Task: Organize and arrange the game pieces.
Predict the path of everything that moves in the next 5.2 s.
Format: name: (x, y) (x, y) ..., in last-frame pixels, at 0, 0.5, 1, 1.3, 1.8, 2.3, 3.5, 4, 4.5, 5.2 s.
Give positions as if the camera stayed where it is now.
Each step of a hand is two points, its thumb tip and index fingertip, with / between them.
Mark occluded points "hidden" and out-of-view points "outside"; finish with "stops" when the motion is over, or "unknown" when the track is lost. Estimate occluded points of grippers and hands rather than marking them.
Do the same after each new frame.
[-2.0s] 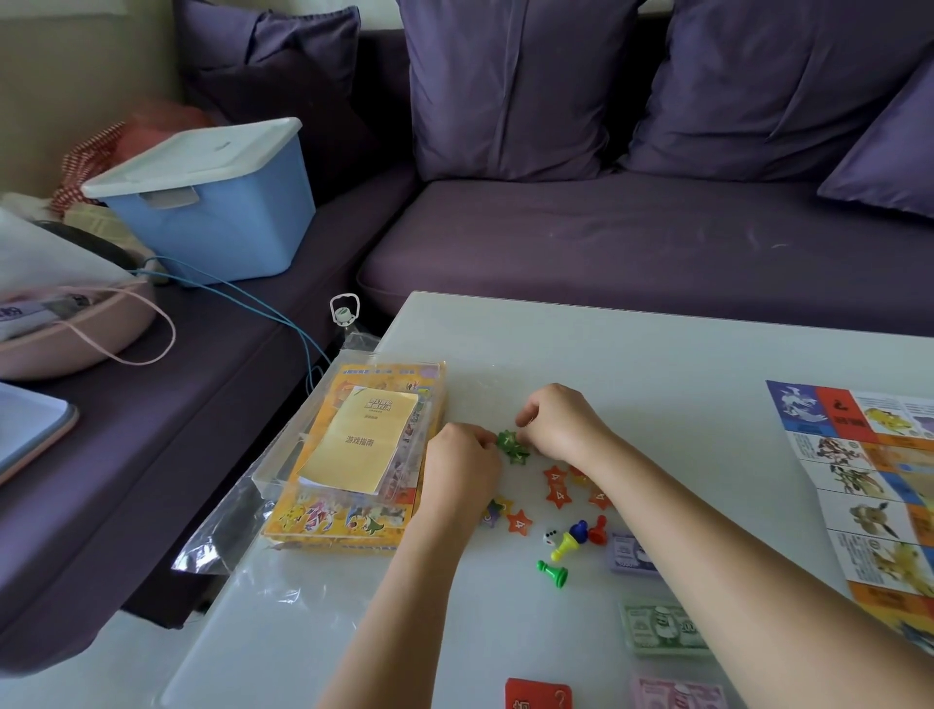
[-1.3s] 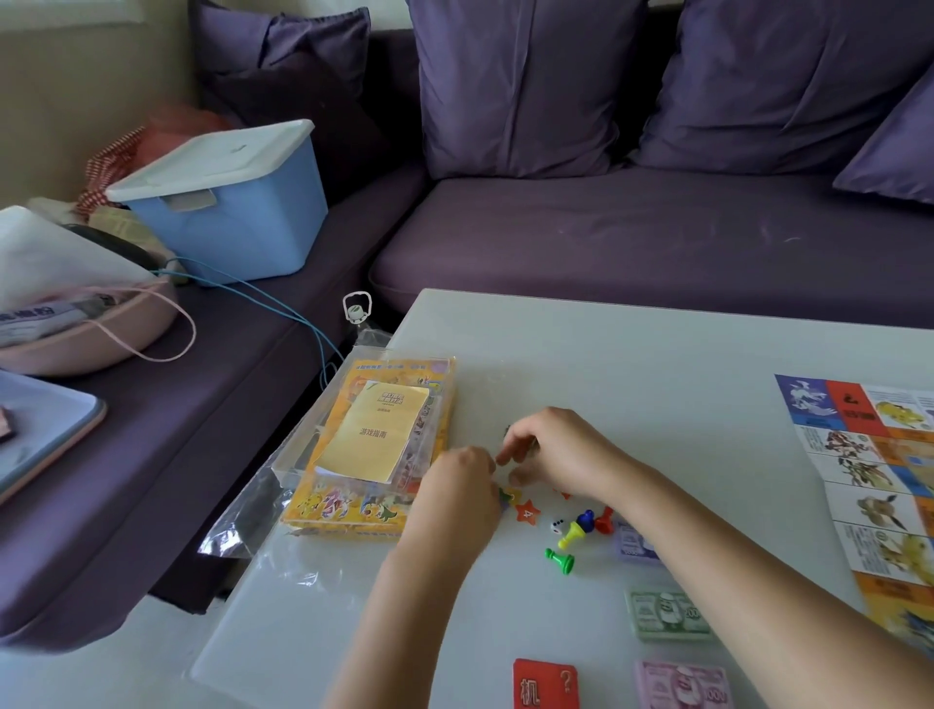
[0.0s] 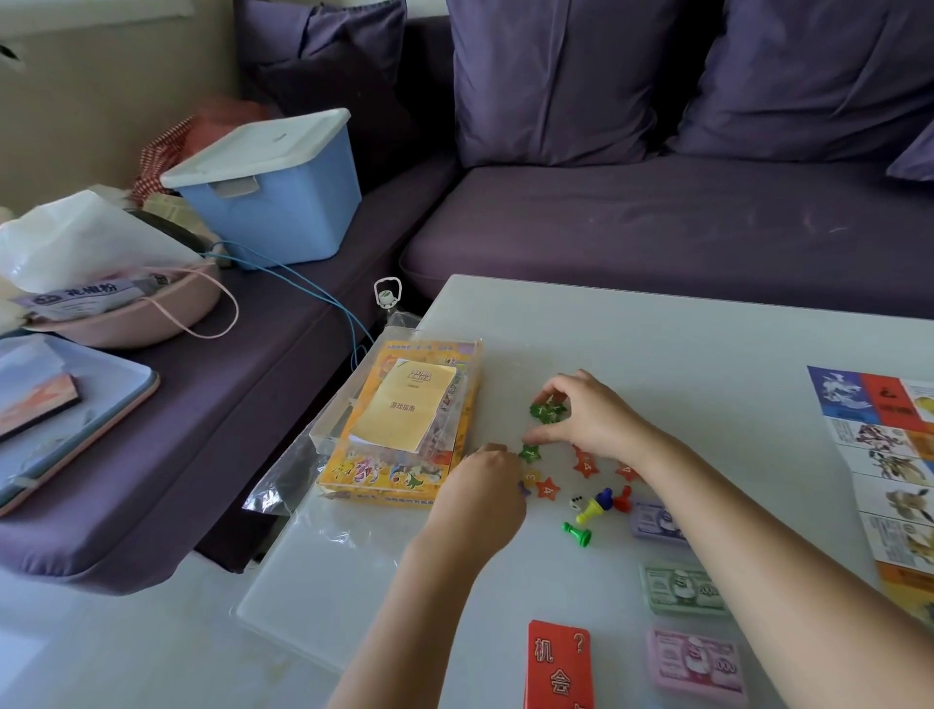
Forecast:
left hand: (503, 478)/(511, 481) (527, 473)/(543, 429) (537, 454)/(546, 421) (520, 445)/(529, 426) (525, 438)/(537, 426) (534, 436)/(547, 429) (541, 431)/(529, 411) (542, 431)/(535, 395) (548, 436)/(530, 398) (550, 430)/(530, 388)
right hand: (519, 435)/(533, 401) (583, 403)/(534, 399) (556, 432)/(536, 398) (549, 431)/(538, 391) (562, 431)/(548, 389) (553, 420)/(546, 398) (573, 424)/(564, 399) (563, 415)/(556, 396) (561, 424)/(545, 400) (570, 413)/(553, 388)

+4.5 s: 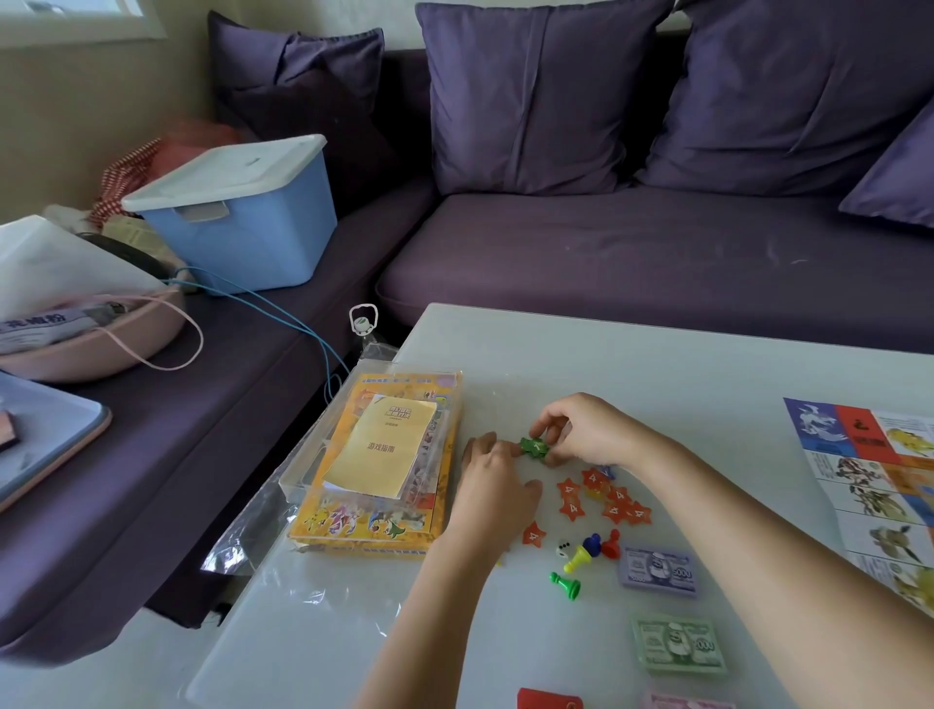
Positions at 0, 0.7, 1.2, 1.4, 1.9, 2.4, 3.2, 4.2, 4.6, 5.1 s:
green star token: hidden hidden hidden hidden (554, 438) (555, 433) (553, 425) stops
right hand: (545, 461)/(528, 436) (554, 449)/(536, 423) (533, 459)/(540, 430) (535, 460)/(540, 431) (552, 447)/(559, 427) (551, 448)/(549, 427) (549, 439)/(554, 411) (549, 427)/(555, 414) (548, 428)/(553, 412) (550, 421)/(552, 407)

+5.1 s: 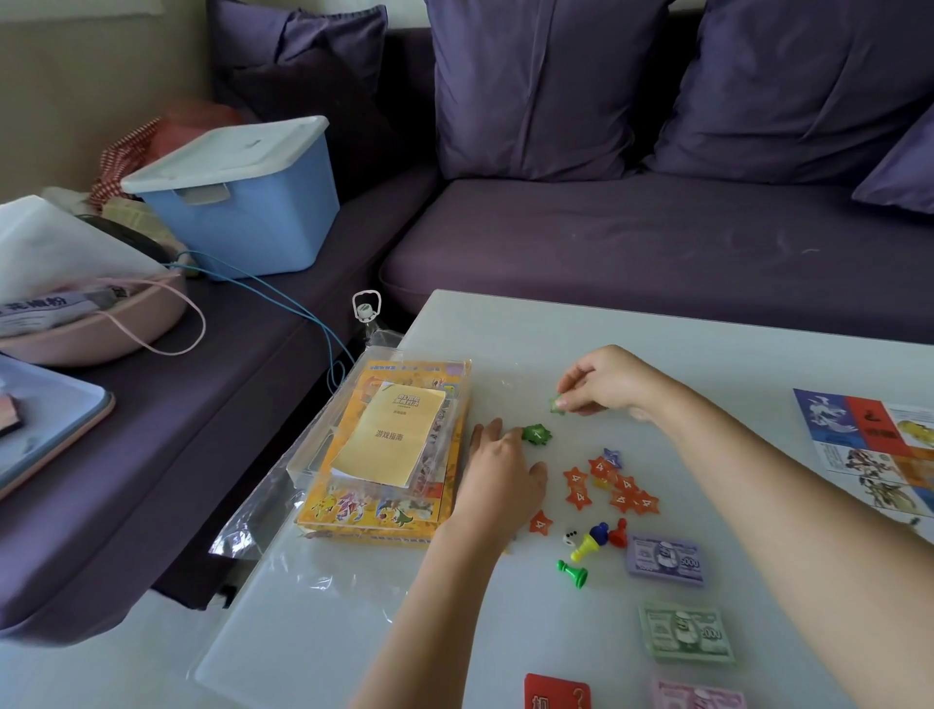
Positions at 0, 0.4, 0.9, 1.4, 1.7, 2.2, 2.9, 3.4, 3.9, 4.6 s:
green star token: (558, 406) (533, 429) hidden hidden hidden hidden hidden hidden hidden hidden
purple star token: (613, 458) (613, 458) (613, 458) (613, 458) (613, 458) (611, 457) (595, 436) stops
left hand: (538, 454)/(517, 423) (537, 459)/(520, 424) (493, 477)/(505, 454) (502, 468)/(520, 418) (505, 447)/(518, 408) (587, 490)/(617, 465) (489, 494)/(509, 473) (472, 519)/(495, 515) (493, 530)/(487, 545) (480, 537)/(518, 499)
right hand: (557, 410)/(559, 396) (529, 427)/(539, 415) (524, 445)/(517, 420) (523, 438)/(518, 419) (547, 430)/(544, 409) (617, 458)/(614, 446) (594, 437)/(601, 429) (499, 530)/(485, 508) (504, 511)/(498, 491) (491, 499)/(482, 490)

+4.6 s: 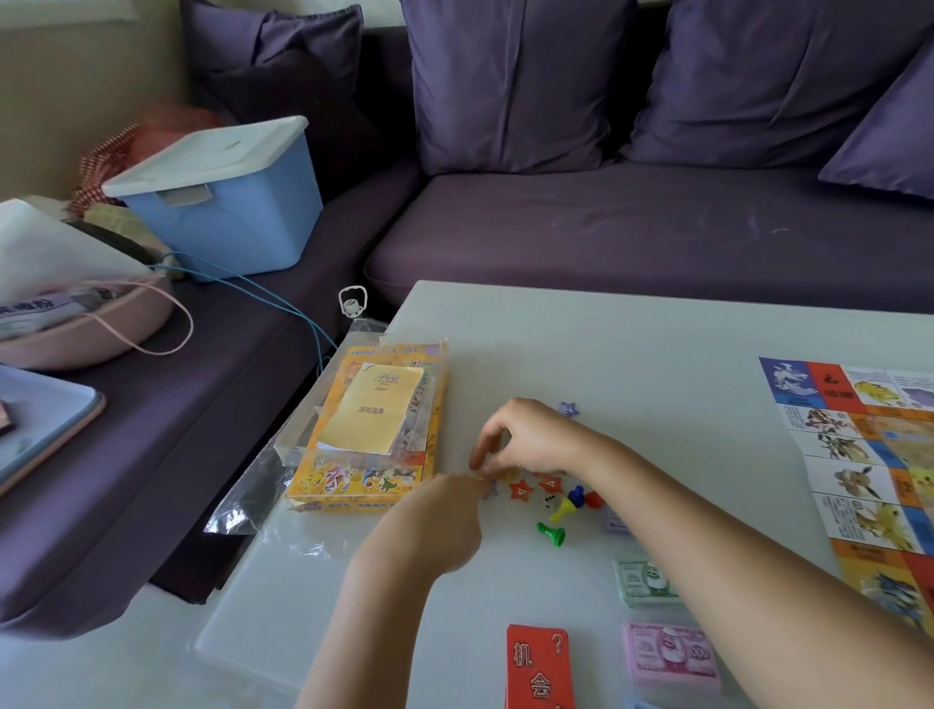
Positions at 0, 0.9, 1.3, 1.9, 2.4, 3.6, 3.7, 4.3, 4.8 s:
purple star token: (568, 409) (568, 409) (568, 409) (568, 409) hidden (545, 414) stops
purple star token: (489, 488) (477, 482) (472, 479) (474, 476) (537, 441) (545, 414) (545, 413) hidden hidden
yellow star tokens: (520, 488) (520, 488) (520, 488) (520, 488) (520, 488) (520, 488) (520, 488) (522, 484) (527, 468)
left hand: (463, 504)/(499, 469) (470, 503)/(494, 455) (450, 515)/(440, 503) (446, 499)/(444, 504) (482, 453)/(477, 463) (515, 449)/(516, 435) (504, 450)/(513, 431) (522, 476)/(503, 474) (511, 444)/(507, 450)
right hand: (474, 471)/(465, 463) (508, 458)/(500, 452) (464, 483)/(455, 473) (463, 480)/(462, 469) (528, 444)/(525, 439) (544, 417)/(544, 403) (545, 418)/(545, 399) (581, 444)/(590, 429) (622, 430)/(617, 420)

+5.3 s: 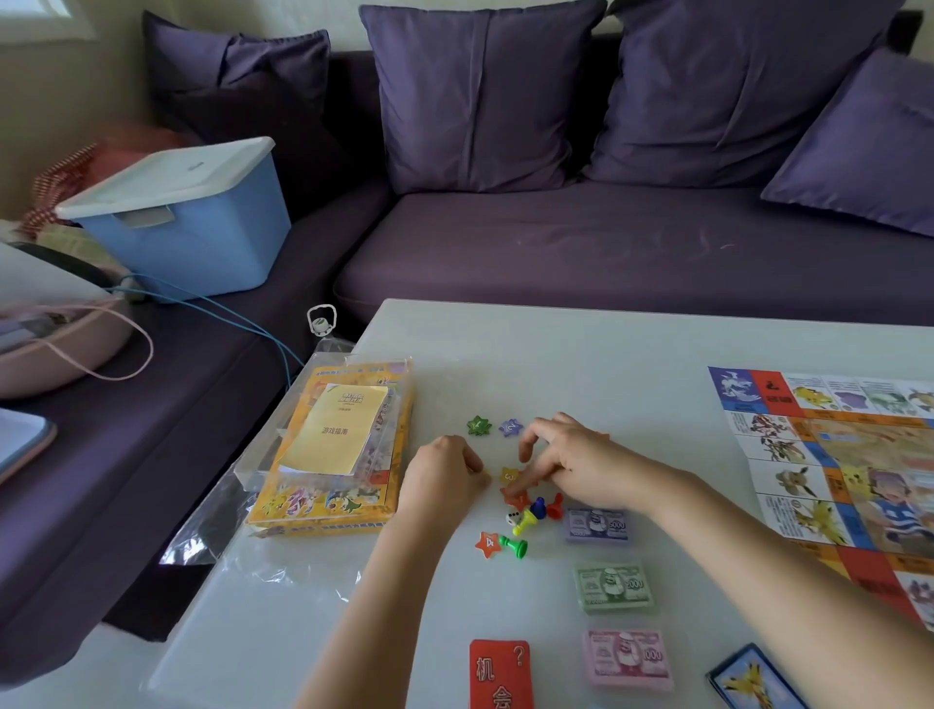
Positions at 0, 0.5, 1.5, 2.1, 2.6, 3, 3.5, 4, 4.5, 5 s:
yellow star tokens: (486, 477) (484, 469) (508, 476) (529, 455) (523, 457) (526, 455) (538, 428) stops
orange star token: (487, 542) (487, 542) (487, 542) (487, 542) (487, 542) (487, 542) (490, 541) (482, 519) (474, 498) (466, 478)
left hand: (480, 470)/(475, 464) (450, 492)/(472, 469) (460, 514)/(494, 484) (482, 491)/(528, 451) (458, 464)/(492, 444) (466, 471)/(483, 456) (490, 548)/(484, 499) (479, 488)/(469, 481) (471, 509)/(461, 500) (447, 481)/(456, 474)
right hand: (547, 462)/(504, 488) (533, 458)/(514, 463) (565, 438)/(546, 439) (575, 443)/(530, 440) (521, 454)/(525, 436) (530, 450)/(543, 447) (537, 425)/(543, 419) (528, 455)/(519, 459) (503, 519)/(499, 491) (574, 432)/(570, 433)

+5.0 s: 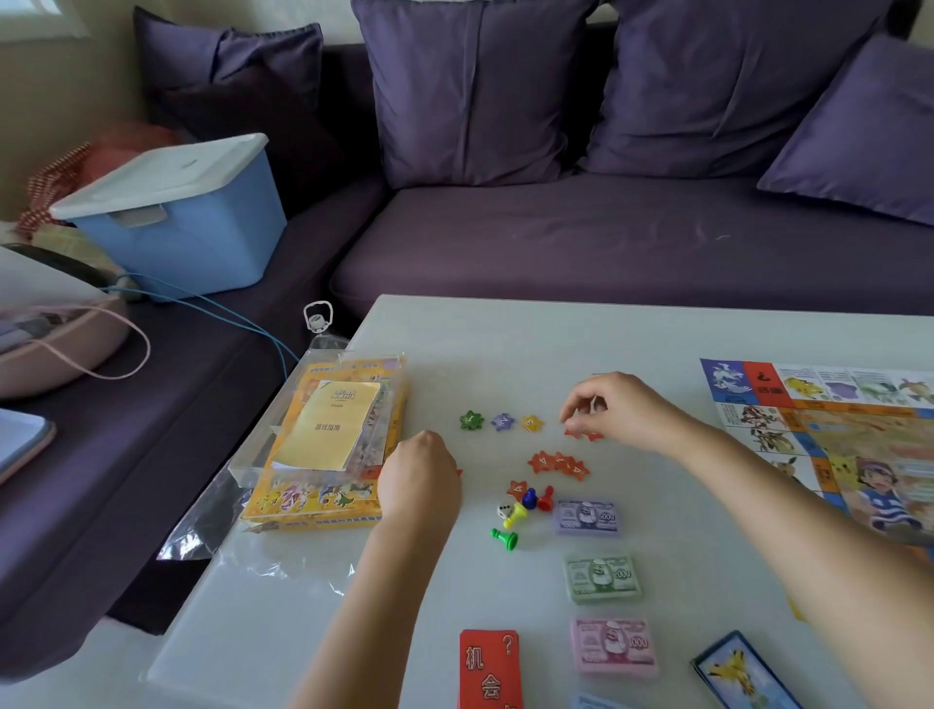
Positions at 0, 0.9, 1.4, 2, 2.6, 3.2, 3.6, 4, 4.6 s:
orange star token: (458, 472) (492, 464) (560, 457) hidden hidden hidden hidden hidden hidden
pile of orange star tokens: (560, 463) (584, 464) (584, 457) (579, 451) (580, 452) (583, 458) (582, 464) (582, 464) (582, 450)
left hand: (439, 476)/(447, 468) (452, 497)/(483, 440) (511, 471)/(550, 431) (549, 455)/(561, 448) (547, 465)/(579, 458) (557, 466)/(566, 438) (562, 470)/(577, 456) (543, 454)/(554, 451) (529, 453)/(540, 441)
right hand: (564, 426)/(560, 427) (600, 440)/(530, 460) (591, 480)/(575, 413) (587, 476)/(571, 425) (577, 481)/(567, 450) (588, 480)/(583, 430) (578, 475)/(562, 448) (561, 475)/(581, 437) (577, 456)/(566, 434)

